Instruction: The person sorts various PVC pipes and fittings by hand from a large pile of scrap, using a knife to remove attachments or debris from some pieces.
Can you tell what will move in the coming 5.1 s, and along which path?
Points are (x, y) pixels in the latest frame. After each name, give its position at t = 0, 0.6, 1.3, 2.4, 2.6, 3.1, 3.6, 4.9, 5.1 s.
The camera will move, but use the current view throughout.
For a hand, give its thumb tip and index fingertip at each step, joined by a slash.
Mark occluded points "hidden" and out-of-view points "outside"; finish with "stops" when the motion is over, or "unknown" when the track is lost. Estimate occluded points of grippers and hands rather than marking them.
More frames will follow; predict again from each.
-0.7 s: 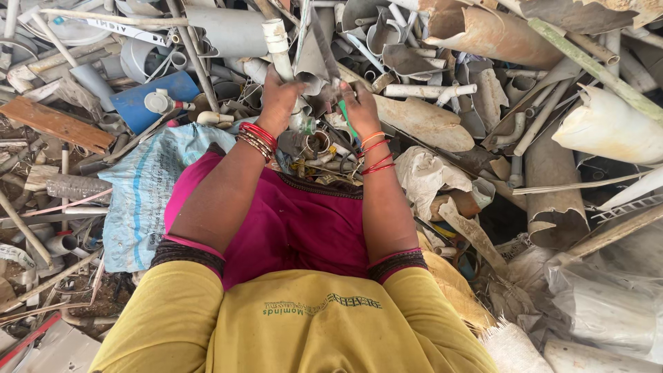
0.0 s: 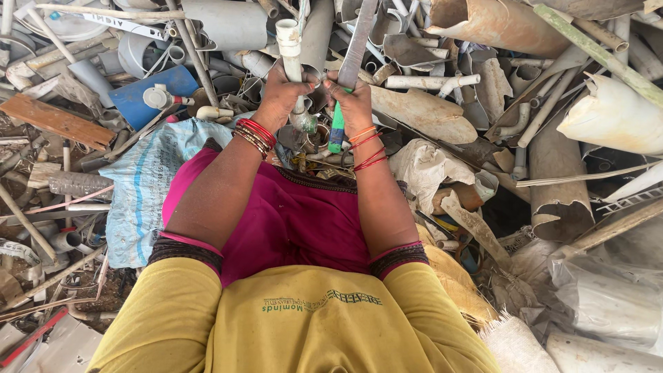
white PVC pipe with green-tipped elbow fitting: (294, 75) (275, 61) (250, 66) (232, 45) (172, 34) (242, 59) (260, 73) (271, 80) (271, 81)
knife with green handle: (349, 70) (356, 75) (324, 74) (351, 75) (389, 78) (367, 79) (344, 74) (302, 91) (303, 93)
left hand: (311, 86)/(305, 65) (295, 68)/(284, 55) (248, 48)/(245, 49) (240, 35)/(219, 23) (192, 25)/(170, 20) (228, 42)/(237, 44) (249, 59)/(263, 61) (287, 74)/(304, 78) (270, 62)/(282, 66)
right hand: (327, 82)/(328, 76) (336, 84)/(339, 85) (300, 89)/(320, 75) (347, 86)/(364, 92) (368, 90)/(384, 93) (348, 87)/(358, 74) (333, 78)/(349, 73) (289, 105)/(307, 86) (292, 102)/(298, 93)

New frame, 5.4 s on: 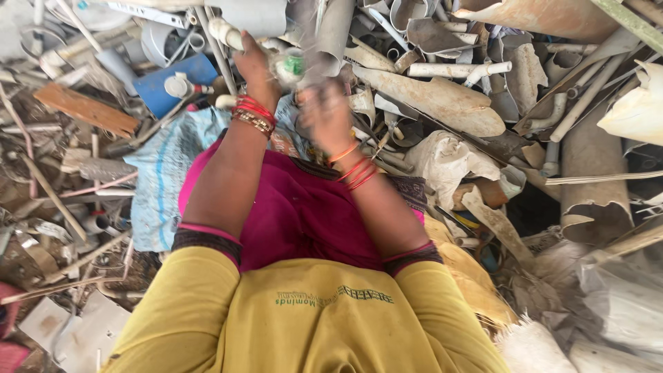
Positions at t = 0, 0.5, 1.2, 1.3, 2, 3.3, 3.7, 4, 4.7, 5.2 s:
white PVC pipe with green-tipped elbow fitting: (259, 52) (269, 40) (319, 44) (337, 54) (338, 76) (317, 66) (318, 65) (314, 66) (319, 59) (315, 54)
knife with green handle: (316, 75) (364, 54) (388, 60) (389, 55) (389, 51) (339, 68) (340, 41) (338, 68) (406, 34) (393, 46)
left hand: (243, 30)/(255, 36) (256, 16)/(258, 16) (327, 50)/(314, 35) (339, 69)/(331, 56) (345, 76)/(346, 82) (331, 72)/(316, 70) (325, 85)/(309, 66) (326, 71)/(316, 66) (323, 79)/(308, 59) (327, 58)/(323, 61)
right hand: (304, 90)/(304, 83) (360, 65)/(376, 57) (363, 60)/(387, 49) (379, 46)/(382, 50) (374, 55)/(383, 50) (346, 90)/(351, 76) (339, 60)/(347, 49) (339, 80)/(347, 66) (394, 28)/(397, 13) (399, 53)/(393, 48)

